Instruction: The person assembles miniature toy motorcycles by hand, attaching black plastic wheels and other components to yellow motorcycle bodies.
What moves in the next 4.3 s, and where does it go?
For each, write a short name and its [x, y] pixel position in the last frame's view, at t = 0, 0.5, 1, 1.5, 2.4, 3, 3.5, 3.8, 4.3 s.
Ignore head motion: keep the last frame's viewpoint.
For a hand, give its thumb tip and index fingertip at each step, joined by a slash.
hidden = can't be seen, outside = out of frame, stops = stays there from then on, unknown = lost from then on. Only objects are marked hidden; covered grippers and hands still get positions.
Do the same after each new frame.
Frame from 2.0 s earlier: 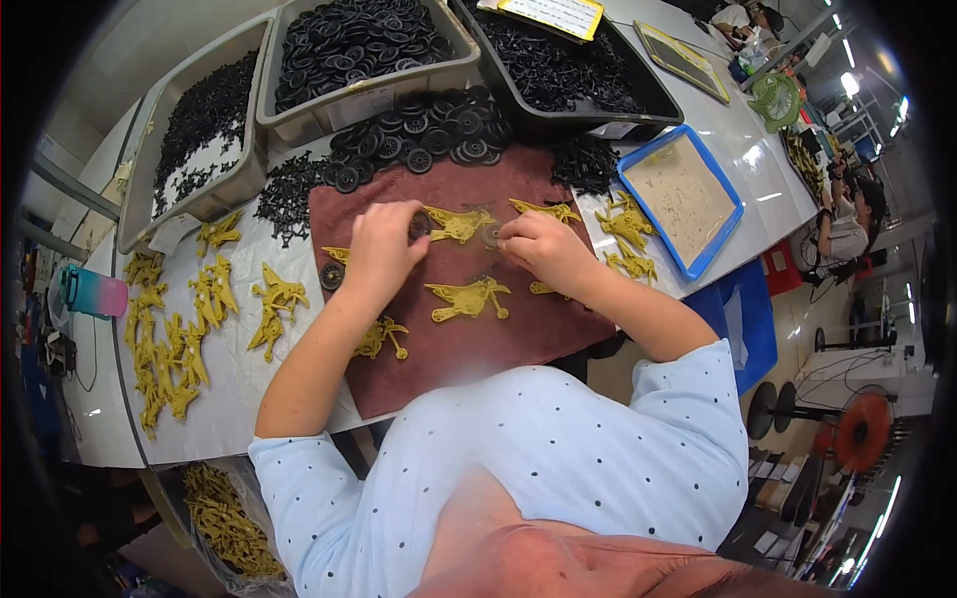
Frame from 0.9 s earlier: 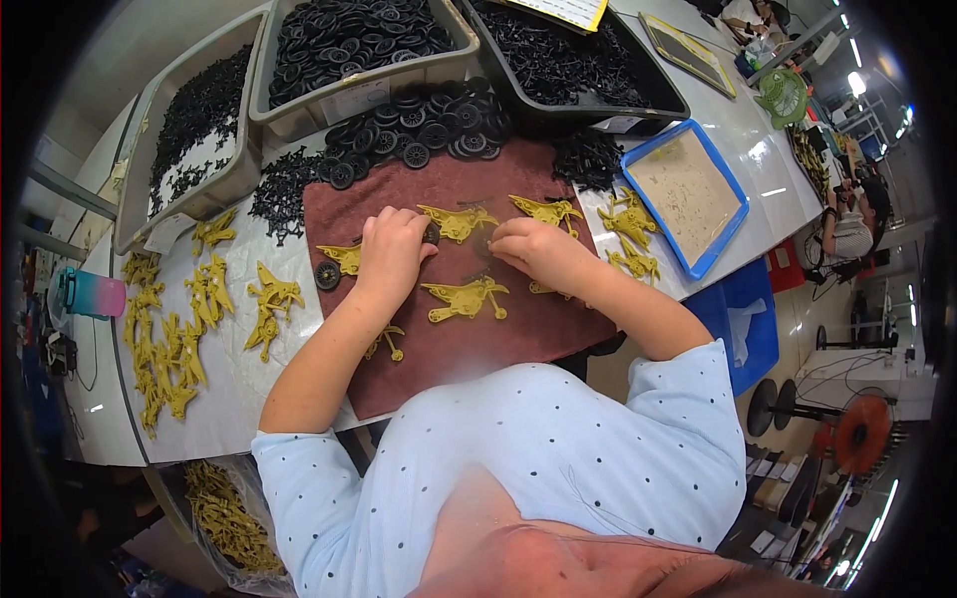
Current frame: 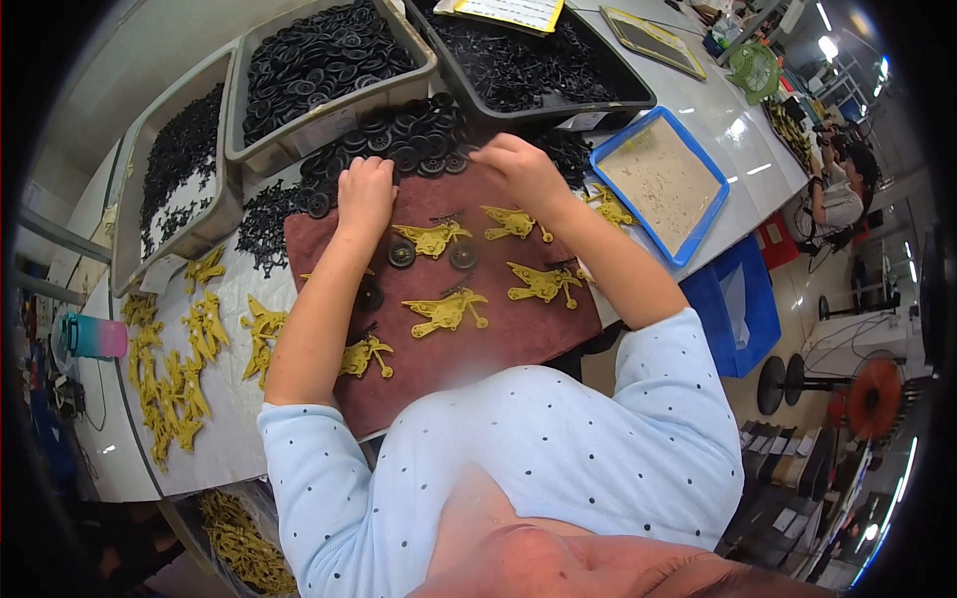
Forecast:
black toy wheel: [467, 152] [550, 234] stops
black toy wheel: hidden hidden hidden hidden hidden hidden hidden [424, 145] [572, 258]
left hand: [390, 190]/[389, 170] [494, 252]/[493, 232] [490, 252]/[489, 233] [490, 248]/[490, 228] [492, 243]/[493, 218] [496, 248]/[495, 223] [442, 185]/[441, 175] [408, 172]/[405, 163] [474, 243]/[484, 224]
right hand: [481, 170]/[481, 163] [554, 249]/[560, 250] [562, 258]/[562, 254] [551, 252]/[549, 246] [552, 254]/[545, 244] [549, 250]/[547, 242] [485, 185]/[481, 176] [439, 169]/[445, 169] [582, 277]/[585, 269]

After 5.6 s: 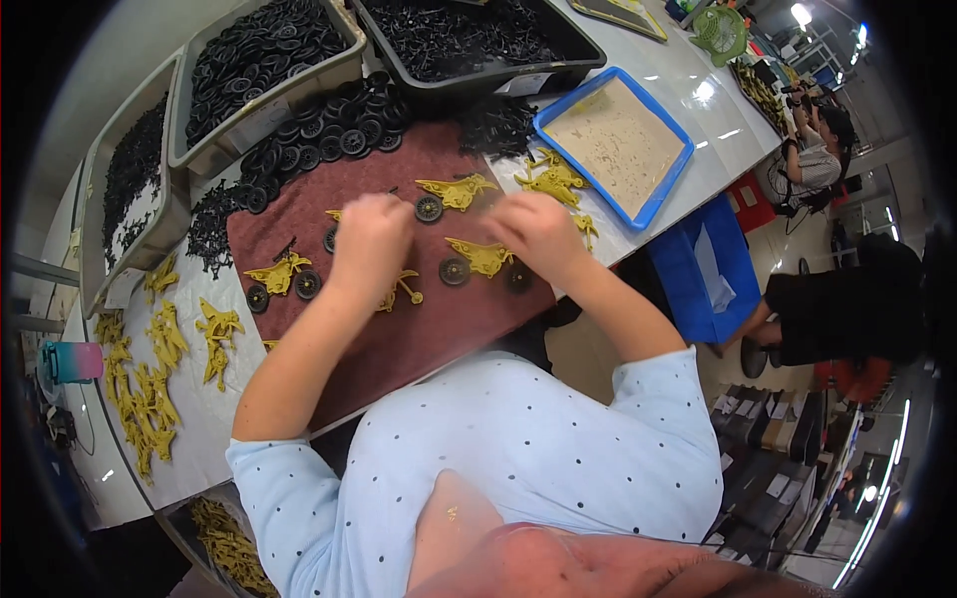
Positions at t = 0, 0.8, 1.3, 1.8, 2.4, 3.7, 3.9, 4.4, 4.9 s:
black toy wheel: hidden [354, 125] [416, 291] [417, 301] stops
black toy wheel: hidden hidden hidden hidden hidden [287, 326] [277, 349] [284, 364] [284, 366]
black toy wheel: hidden hidden hidden hidden hidden [341, 325] [340, 335] [334, 358] [340, 359]
left hand: [404, 227]/[407, 216] [353, 169]/[353, 146] [353, 324]/[335, 292] [368, 339]/[343, 311] [370, 338]/[350, 312] [285, 334]/[273, 312] [271, 355]/[263, 338] [274, 367]/[270, 351] [273, 370]/[270, 354]
right hand: [487, 230]/[490, 221] [367, 139]/[371, 137] [450, 307]/[431, 297] [445, 316]/[436, 309] [404, 193]/[391, 182] [343, 320]/[327, 309] [347, 334]/[324, 328] [375, 377]/[353, 377] [380, 377]/[361, 376]

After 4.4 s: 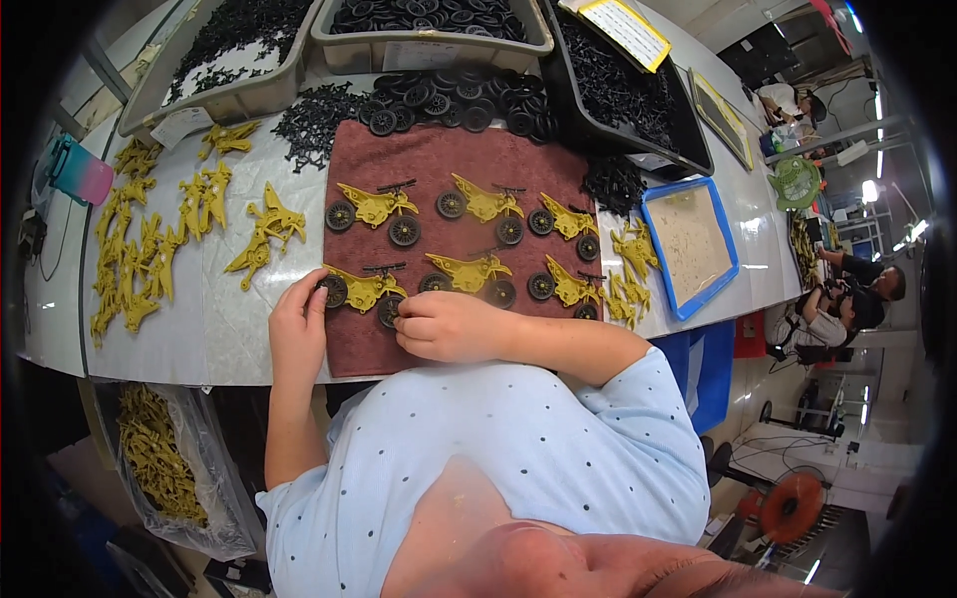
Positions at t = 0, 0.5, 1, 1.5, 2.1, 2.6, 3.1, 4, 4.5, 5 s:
left hand: [319, 290]/[321, 272] [315, 292]/[317, 275] [319, 294]/[318, 278] [321, 298]/[324, 283] [319, 290]/[322, 281] [318, 290]/[323, 281] [319, 285]/[320, 278] [332, 297]/[326, 278] [334, 304]/[310, 268] [334, 307]/[320, 276]

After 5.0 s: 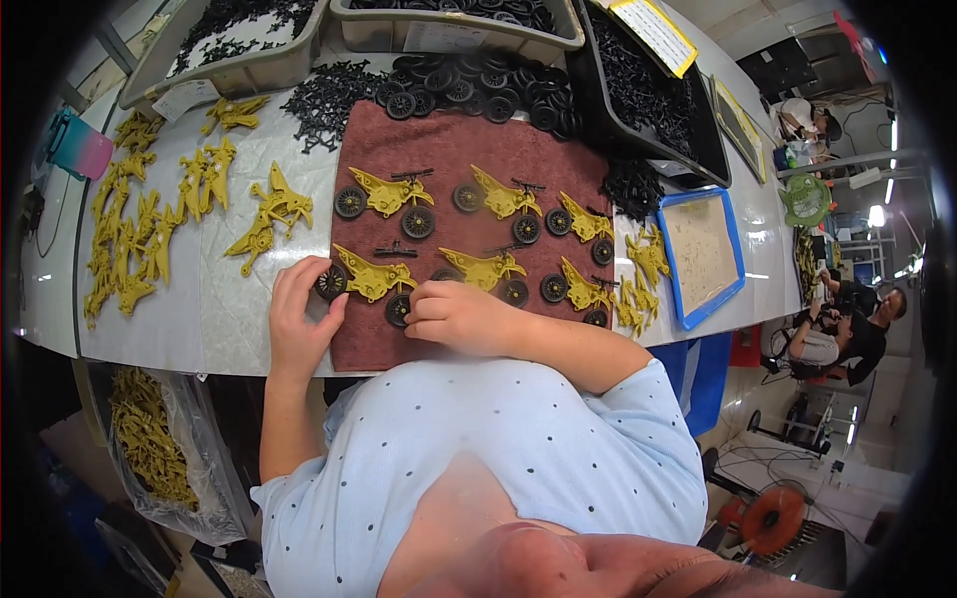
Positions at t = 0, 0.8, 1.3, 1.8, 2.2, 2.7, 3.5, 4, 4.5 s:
left hand: [339, 297]/[326, 265] [344, 304]/[332, 268] [347, 303]/[332, 270] [347, 296]/[331, 266] [347, 296]/[335, 268] [348, 294]/[336, 267] [383, 314]/[380, 288] stops

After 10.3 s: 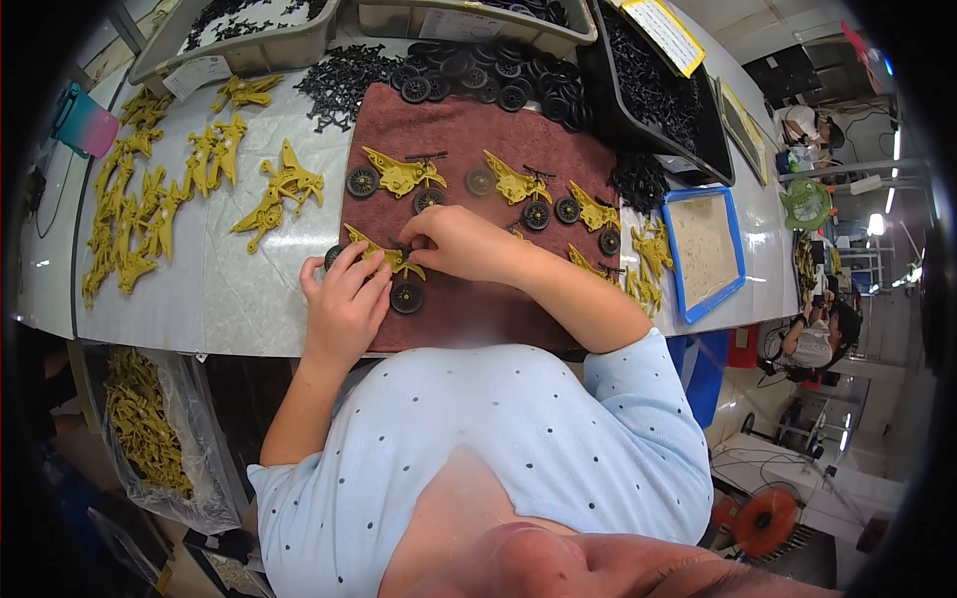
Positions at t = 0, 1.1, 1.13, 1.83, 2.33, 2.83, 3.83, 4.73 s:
black toy handlebar: [404, 247] [405, 245] [406, 245] [408, 243] [396, 256] [393, 255] [392, 273] [389, 273]
yellow toy motorcycle body: [381, 256] [387, 257] [387, 258] [387, 256] [379, 271] [377, 270] [373, 285] [373, 284]
left hand: [386, 288]/[387, 270] [408, 298]/[399, 270] [408, 298]/[399, 270] [408, 298]/[399, 270] [403, 308]/[393, 280] [401, 306]/[394, 271] [372, 325]/[371, 302] [370, 324]/[371, 300]
right hand: [417, 256]/[411, 239] [416, 248]/[420, 241] [416, 248]/[420, 241] [421, 248]/[422, 244] [410, 253]/[406, 246] [408, 255]/[403, 247] [408, 278]/[408, 268] [409, 277]/[410, 271]

